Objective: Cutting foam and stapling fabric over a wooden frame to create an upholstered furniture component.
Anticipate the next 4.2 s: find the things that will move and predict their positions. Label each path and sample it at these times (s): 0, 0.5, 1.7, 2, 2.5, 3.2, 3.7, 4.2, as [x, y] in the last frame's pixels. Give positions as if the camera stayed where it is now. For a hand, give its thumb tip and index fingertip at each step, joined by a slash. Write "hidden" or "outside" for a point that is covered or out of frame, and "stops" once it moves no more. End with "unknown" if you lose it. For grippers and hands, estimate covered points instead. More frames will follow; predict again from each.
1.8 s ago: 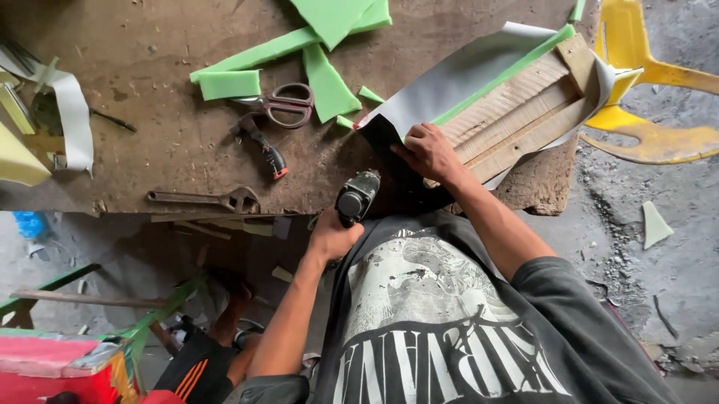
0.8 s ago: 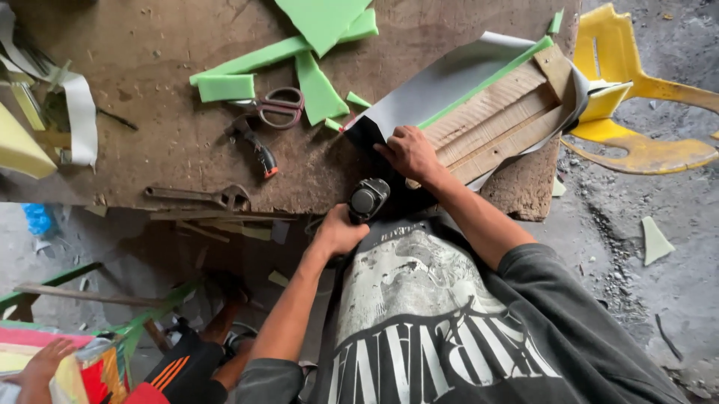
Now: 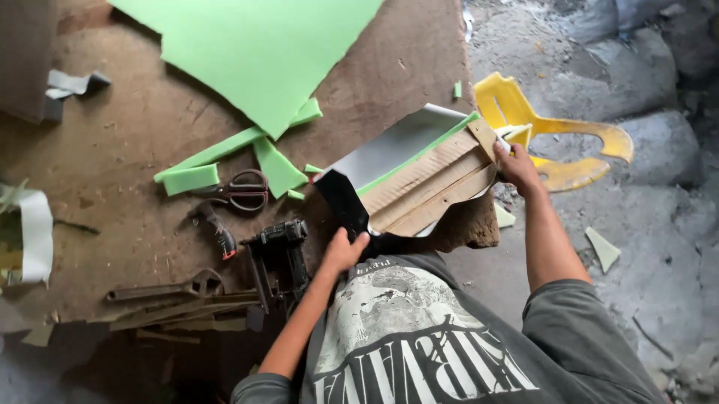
wooden frame with black vinyl cover: [421, 180] [432, 191] [413, 204] [408, 211] [396, 239] [379, 203] [406, 150] [399, 148]
left hand: [366, 234]/[349, 230] [473, 266]/[483, 198] [394, 233]/[398, 197] [382, 195]/[387, 197] [407, 197]/[408, 204] [392, 221]/[418, 206] [346, 206]/[343, 203] [334, 206]/[337, 208]
right hand: [494, 143]/[502, 149] [526, 207]/[530, 202] [450, 194]/[441, 189] [417, 195]/[444, 198] [422, 222]/[423, 209] [420, 179]/[432, 206] [367, 210]/[380, 206] [355, 201]/[370, 207]

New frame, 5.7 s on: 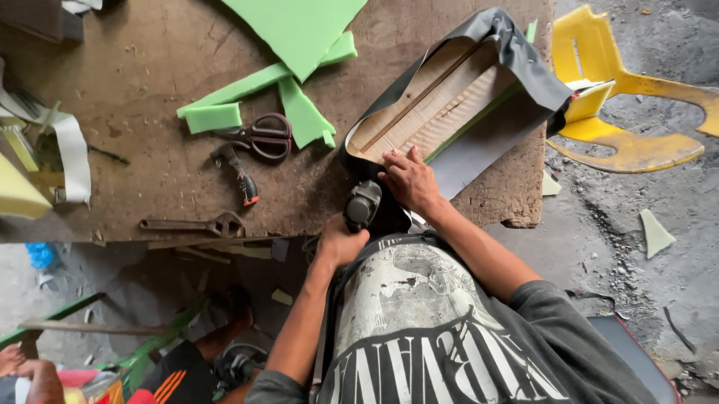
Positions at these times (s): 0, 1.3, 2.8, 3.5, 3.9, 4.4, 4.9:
wooden frame with black vinyl cover: [449, 110] [419, 145] stops
black pneumatic staple gun: [362, 210] [227, 201] [194, 163] [234, 207] [245, 209] [237, 200] [252, 201]
black vinyl strip with white backing: [72, 151] [72, 151] [147, 75] [255, 129] [235, 110] [208, 83] [219, 78]
left hand: [359, 229]/[356, 234] [300, 186]/[306, 173] [114, 76]/[97, 68] [219, 126]/[206, 117] [274, 143]/[282, 131] [84, 107]/[67, 74] [279, 219]/[268, 117]
right hand: [377, 171]/[390, 173] [374, 172]/[330, 182] [279, 156]/[273, 151] [268, 189]/[274, 145] [271, 194]/[277, 148] [272, 188]/[280, 142] [285, 173]/[289, 144]

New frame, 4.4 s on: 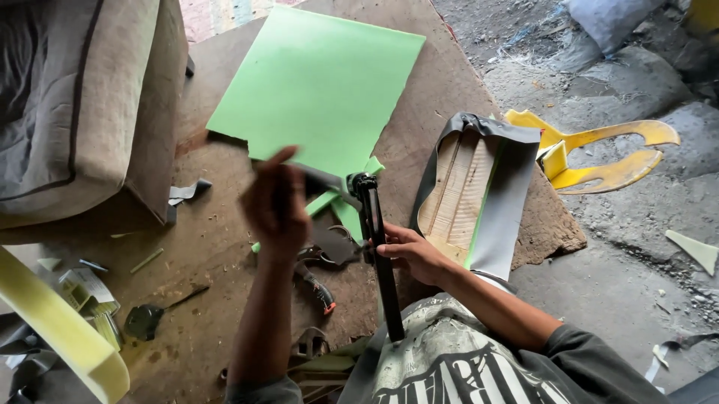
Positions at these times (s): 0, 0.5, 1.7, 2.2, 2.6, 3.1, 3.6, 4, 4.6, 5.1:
wooden frame with black vinyl cover: [472, 196] [472, 196] [472, 196] [461, 180] [472, 172] [479, 166] [488, 164] [488, 160] [484, 167] [485, 169]
black pneumatic staple gun: [374, 233] [379, 238] [353, 255] [356, 307] [407, 300] [465, 277] [488, 262] [431, 313] [414, 311] [446, 272]
black vinyl strip with white backing: [320, 182] [309, 194] [303, 206] stops
left hand: [288, 179]/[294, 151] [394, 261]/[372, 181] [349, 264]/[364, 279] [381, 301]/[385, 315] [427, 308]/[405, 308] [477, 305]/[470, 303] [492, 294]/[489, 295] [445, 336]/[433, 332] [424, 329]/[410, 326] [450, 300]/[445, 296]
right hand: [373, 250]/[367, 218] [379, 237]/[372, 220] [409, 282]/[399, 259] [445, 273]/[462, 257] [461, 249]/[470, 242] [460, 241]/[473, 240] [463, 239]/[477, 239] [491, 246]/[498, 236] [442, 244]/[464, 243] [446, 243]/[467, 240]

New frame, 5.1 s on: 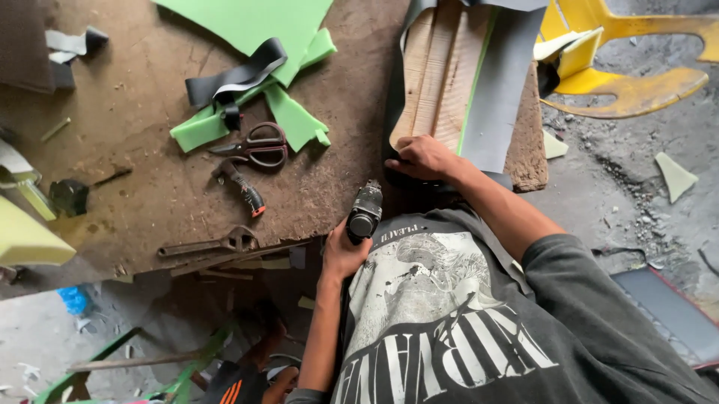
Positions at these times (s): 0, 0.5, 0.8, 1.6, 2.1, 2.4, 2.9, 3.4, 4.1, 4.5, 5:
wooden frame with black vinyl cover: [455, 81] [460, 71] [459, 75] [462, 83] [472, 97] [470, 94] [477, 103] [451, 109] [443, 92] [449, 91] [445, 102]
black pneumatic staple gun: [363, 213] [380, 198] [391, 206] [329, 219] [314, 200] [307, 194] stops
left hand: [367, 235]/[365, 227] [382, 227]/[378, 219] [395, 230]/[389, 213] [346, 231]/[329, 229] [339, 211]/[309, 201] [394, 141]/[371, 129] [396, 126]/[392, 125] [399, 154]/[391, 168] [398, 158]/[390, 177] [424, 131]/[411, 139] [430, 115]/[420, 119]
right hand: [387, 165]/[413, 163] [382, 161]/[406, 159] [383, 161]/[407, 159] [397, 163]/[410, 171] [462, 187]/[474, 189] [487, 162]/[524, 160] [474, 158]/[517, 142] [424, 124]/[458, 106] [426, 126]/[455, 106] [427, 137]/[446, 120] [427, 139]/[439, 148]

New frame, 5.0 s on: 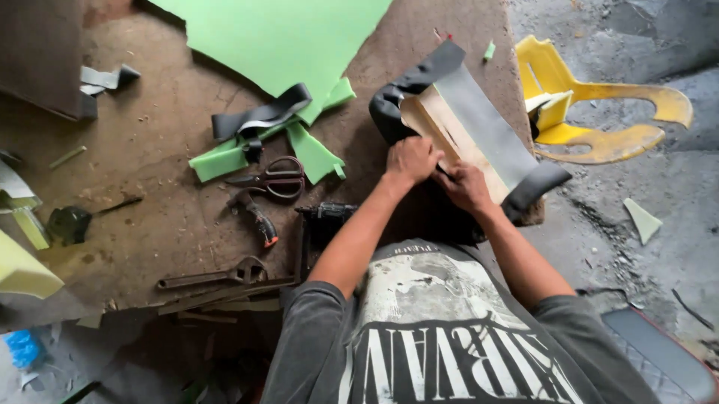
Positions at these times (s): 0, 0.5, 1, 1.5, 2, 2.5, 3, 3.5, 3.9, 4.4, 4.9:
wooden frame with black vinyl cover: [455, 140] [465, 145] [478, 132] [475, 138] [466, 136] [454, 142] [453, 144] [452, 146] [453, 139] [446, 131] [458, 121]
black pneumatic staple gun: [326, 224] [326, 224] [326, 224] [326, 224] [326, 224] [327, 222] [416, 193] [432, 190] [403, 204] [370, 205] [420, 205]
left hand: [441, 152]/[430, 156] [466, 132]/[464, 127] [486, 108]/[487, 106] [481, 112]/[478, 113] [379, 164]/[374, 145] [343, 245]/[314, 224] [404, 220]/[404, 224] [431, 219]/[405, 211] [394, 229]/[387, 233] [391, 213]/[367, 199] [472, 181]/[451, 171]
right hand: [435, 175]/[446, 183] [472, 154]/[482, 168] [482, 117]/[489, 143] [472, 126]/[484, 147] [468, 128]/[464, 147] [423, 161]/[436, 170] [421, 163]/[432, 172] [419, 162]/[431, 171] [425, 163]/[436, 169] [445, 187]/[458, 186] [487, 155]/[492, 178]

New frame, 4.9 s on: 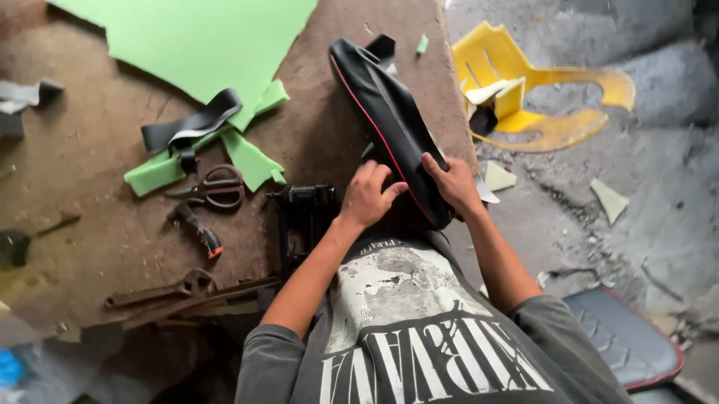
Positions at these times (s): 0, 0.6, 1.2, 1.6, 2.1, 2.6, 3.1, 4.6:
wooden frame with black vinyl cover: [395, 126] [398, 131] [401, 131] [404, 132] [384, 139] [380, 143] [371, 145] [377, 149]
black pneumatic staple gun: [303, 213] [303, 213] [303, 213] [303, 213] [303, 213] [303, 213] [316, 222] [395, 243]
left hand: [407, 189]/[388, 178] [419, 196]/[439, 163] [416, 184]/[432, 153] [420, 178]/[430, 150] [365, 180]/[361, 184] [347, 195]/[345, 197] [314, 248]/[289, 223] [351, 284]/[354, 281]
right hand: [425, 159]/[434, 182] [423, 163]/[418, 175] [426, 157]/[418, 171] [425, 156]/[424, 175] [397, 169]/[393, 180] [387, 178]/[386, 184] [363, 191]/[378, 200] [367, 208]/[380, 210]

